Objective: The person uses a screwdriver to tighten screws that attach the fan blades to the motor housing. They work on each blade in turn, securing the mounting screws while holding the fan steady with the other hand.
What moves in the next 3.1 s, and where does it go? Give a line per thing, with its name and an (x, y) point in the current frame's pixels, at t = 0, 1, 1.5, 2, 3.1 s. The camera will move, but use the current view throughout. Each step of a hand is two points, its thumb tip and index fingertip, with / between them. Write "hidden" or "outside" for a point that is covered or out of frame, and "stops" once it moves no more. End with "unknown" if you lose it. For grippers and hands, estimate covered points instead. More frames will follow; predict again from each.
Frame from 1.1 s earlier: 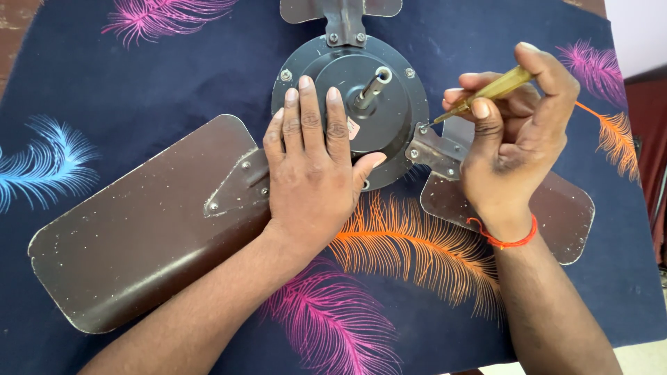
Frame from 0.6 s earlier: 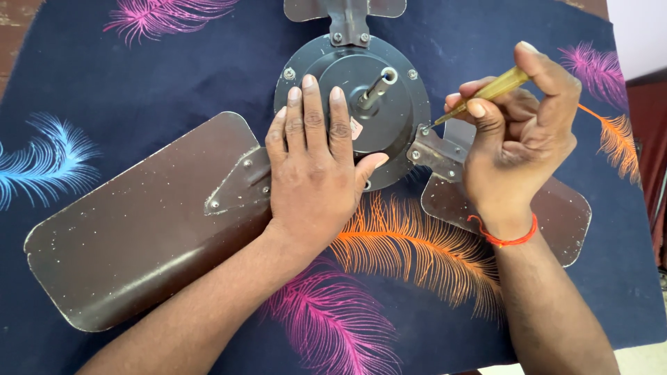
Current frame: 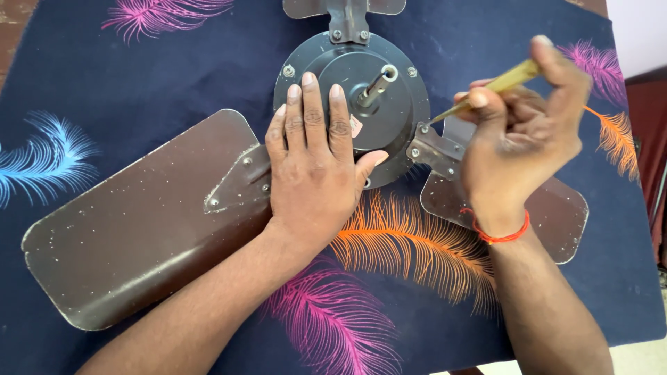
yellow-handled screwdriver: (494, 87) (392, 118) (387, 112) stops
left hand: (383, 156)/(331, 89) (377, 152)/(321, 80) (377, 142)/(316, 75) (350, 122)/(341, 176) (332, 113)/(336, 177)
right hand: (487, 84)/(536, 55) (374, 145)/(395, 107) (397, 136)/(429, 99) (491, 103)/(441, 157) (499, 94)/(439, 146)

